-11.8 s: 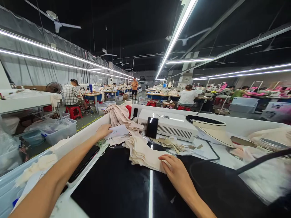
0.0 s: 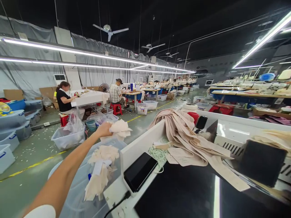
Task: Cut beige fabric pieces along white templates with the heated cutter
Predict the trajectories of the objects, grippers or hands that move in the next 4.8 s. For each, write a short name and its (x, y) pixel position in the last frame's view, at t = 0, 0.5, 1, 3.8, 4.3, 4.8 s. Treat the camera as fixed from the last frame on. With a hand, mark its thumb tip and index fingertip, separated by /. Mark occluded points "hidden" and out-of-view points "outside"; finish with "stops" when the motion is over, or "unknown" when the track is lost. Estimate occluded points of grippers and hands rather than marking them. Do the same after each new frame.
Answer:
large bundle of beige fabric pieces: (117, 130) (132, 163) outside hidden hidden outside
folded white paper template: hidden (144, 162) outside hidden hidden (152, 214)
thin pale green tie string: hidden hidden hidden (227, 203) (173, 160) hidden
left hand: (116, 133)/(115, 128) (141, 166)/(136, 158) outside/(184, 198) unknown

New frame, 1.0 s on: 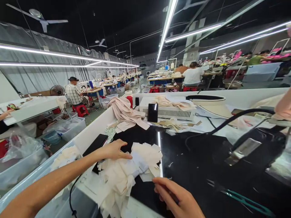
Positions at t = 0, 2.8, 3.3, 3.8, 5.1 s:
large bundle of beige fabric pieces: (127, 173) hidden hidden (111, 176) (127, 151)
folded white paper template: (139, 162) hidden hidden (107, 164) (114, 149)
single beige fabric piece: (148, 176) (148, 176) (148, 176) (141, 158) hidden
thin pale green tie string: hidden (139, 136) (122, 130) hidden hidden

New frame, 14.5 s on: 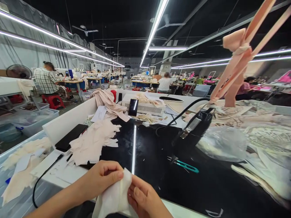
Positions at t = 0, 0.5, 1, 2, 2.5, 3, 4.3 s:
single beige fabric piece: (114, 197) (124, 196) (123, 165) (126, 158) (126, 159) (129, 163) (128, 162)
black heated cutter: (195, 128) (195, 128) (195, 128) (195, 128) (195, 128) (194, 129) (156, 138)
left hand: (132, 174)/(119, 183) (112, 195)/(107, 200) (105, 158)/(102, 163) (127, 163)/(136, 163) (128, 164)/(139, 168) (132, 169)/(143, 173) (151, 183)/(147, 186)
right hand: (133, 189)/(120, 189) (146, 171)/(143, 178) (141, 149)/(140, 152) (155, 169)/(141, 163) (182, 188)/(177, 192) (177, 142)/(188, 133) (166, 146)/(182, 135)

